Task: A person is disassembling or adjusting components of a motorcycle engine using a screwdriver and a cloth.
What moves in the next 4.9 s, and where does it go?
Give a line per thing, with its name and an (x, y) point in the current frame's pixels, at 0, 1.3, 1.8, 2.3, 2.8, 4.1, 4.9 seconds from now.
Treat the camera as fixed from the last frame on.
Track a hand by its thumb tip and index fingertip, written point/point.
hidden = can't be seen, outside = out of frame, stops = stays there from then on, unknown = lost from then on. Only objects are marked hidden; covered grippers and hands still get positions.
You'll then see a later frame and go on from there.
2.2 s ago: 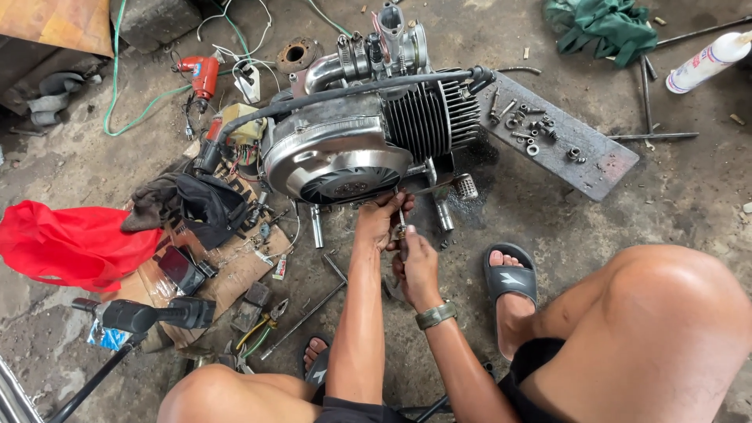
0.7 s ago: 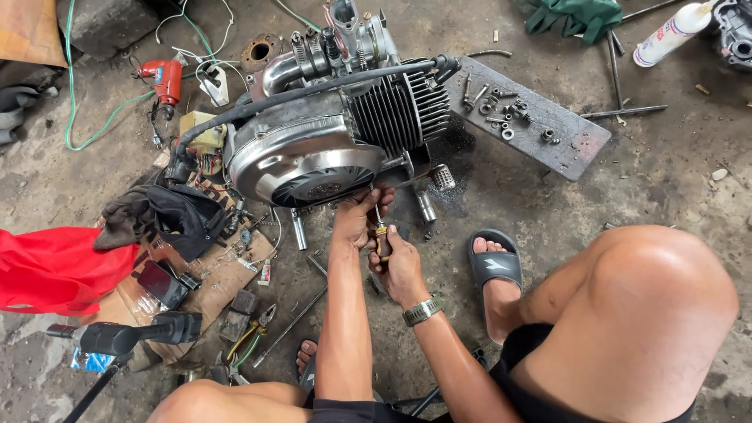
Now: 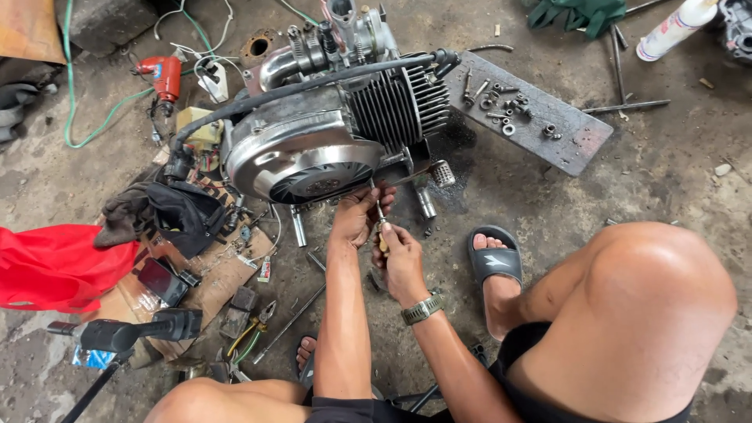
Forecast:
screwdriver with yellow and brown handle: (382, 223) (397, 212) (393, 210) (398, 216) (391, 208) (383, 207) (388, 210)
left hand: (377, 190)/(382, 182) (375, 191)/(376, 183) (374, 195)/(378, 190) (373, 195)/(379, 191) (385, 192)/(398, 217) (390, 189)/(407, 211) (377, 196)/(393, 213)
right hand: (386, 225)/(384, 228) (392, 218)/(395, 213) (397, 218)/(388, 220) (396, 219)/(398, 216) (401, 218)/(395, 235) (401, 220)/(393, 211) (401, 217)/(395, 218)

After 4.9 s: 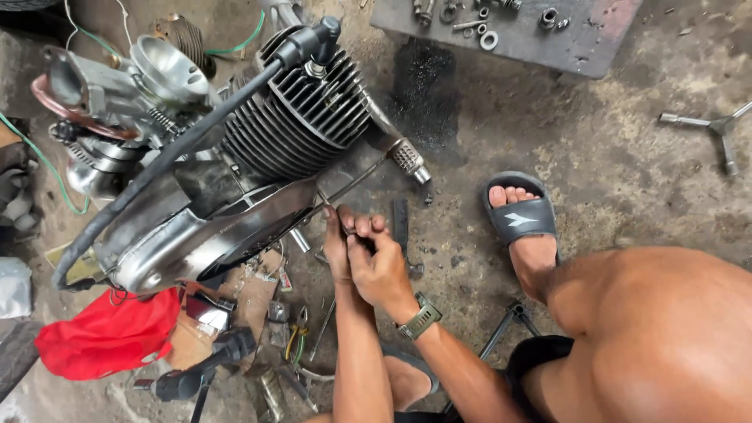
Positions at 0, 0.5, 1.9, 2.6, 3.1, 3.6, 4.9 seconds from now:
screwdriver with yellow and brown handle: (342, 227) (348, 230) outside outside outside outside outside
left hand: (326, 208)/(350, 224) (339, 199)/(357, 226) (147, 347)/(165, 316) (138, 334)/(159, 310) (156, 317)/(185, 326) (154, 301)/(182, 288) (157, 300)/(176, 264)
right hand: (355, 238)/(351, 236) (366, 232)/(367, 249) outside/(138, 411) (157, 411)/(125, 393) (164, 391)/(162, 365) (155, 390)/(142, 380) (186, 379)/(183, 357)

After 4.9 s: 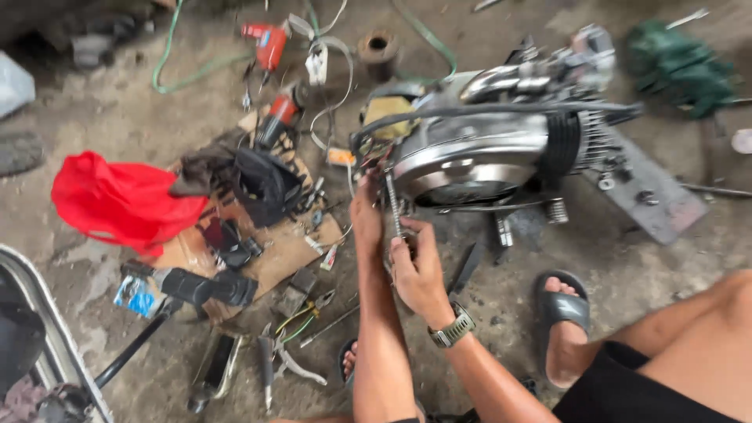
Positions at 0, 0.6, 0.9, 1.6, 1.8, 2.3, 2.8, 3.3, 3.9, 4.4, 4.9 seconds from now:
screwdriver with yellow and brown handle: (396, 217) (490, 257) (461, 268) (392, 295) (386, 290) (301, 268) (252, 234) (292, 222) stops
left hand: (361, 179)/(375, 167) (413, 241)/(446, 248) (442, 254)/(474, 250) (396, 285)/(396, 281) (383, 275)/(386, 278) (311, 265)/(308, 270) (259, 242)/(250, 240) (287, 253)/(296, 265) (267, 237)/(269, 238) (306, 237)/(302, 230) (328, 228)/(324, 226)
right hand: (401, 237)/(399, 223) (498, 286)/(488, 265) (471, 296)/(465, 271) (446, 298)/(444, 285) (438, 306)/(438, 288) (428, 306)/(433, 291) (429, 300)/(434, 286) (429, 301)/(434, 291) (385, 262)/(384, 255) (354, 211)/(353, 206) (355, 208)/(354, 205)

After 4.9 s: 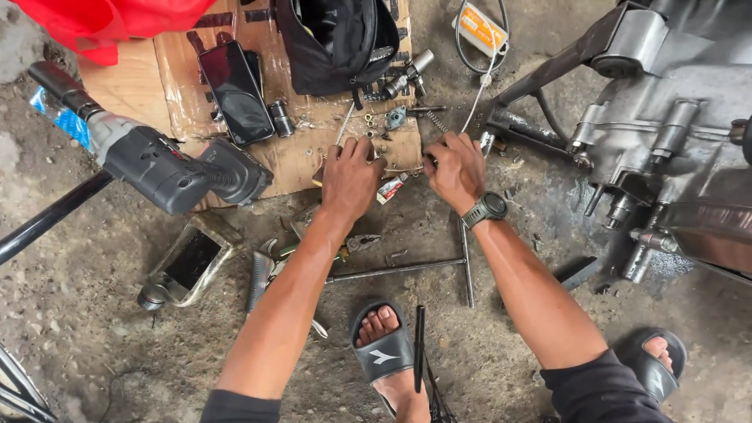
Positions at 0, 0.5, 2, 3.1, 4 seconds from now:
white spark plug: (350, 191) (350, 191) (350, 191) (383, 124) (361, 141)
left hand: (383, 169)/(379, 164) (385, 188)/(378, 183) (355, 182)/(355, 173) (390, 141)/(377, 118) (368, 164)/(361, 149)
right hand: (427, 158)/(430, 153) (401, 164)/(405, 160) (440, 152)/(435, 145) (444, 190)/(436, 183) (415, 149)/(409, 140)

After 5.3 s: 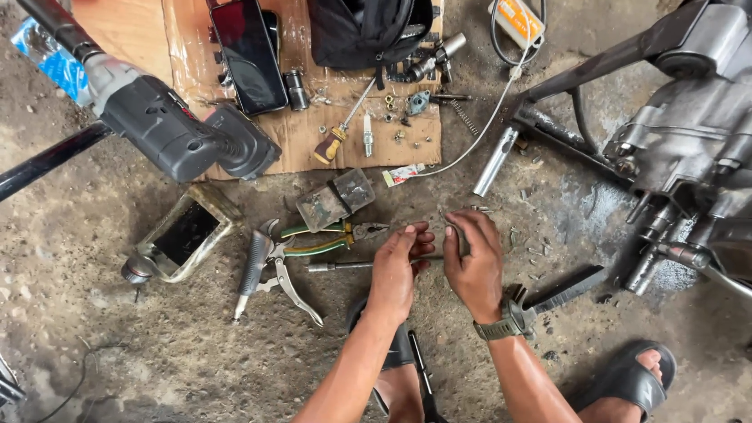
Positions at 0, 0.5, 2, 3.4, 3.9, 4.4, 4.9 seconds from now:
small metal screw: hidden (400, 245) (424, 229) (429, 238) (430, 238) (390, 185) (374, 180)
left hand: (409, 229)/(424, 227) (385, 220)/(397, 215) (419, 230)/(418, 223) (419, 236)/(422, 229) (426, 241)/(430, 228) (393, 197)/(389, 182) (371, 190)/(370, 177)
right hand: (449, 231)/(443, 214) (416, 132)/(411, 123) (430, 227)/(427, 223) (440, 239)/(439, 233) (439, 241)/(440, 237) (424, 176)/(415, 172) (443, 93)/(449, 88)

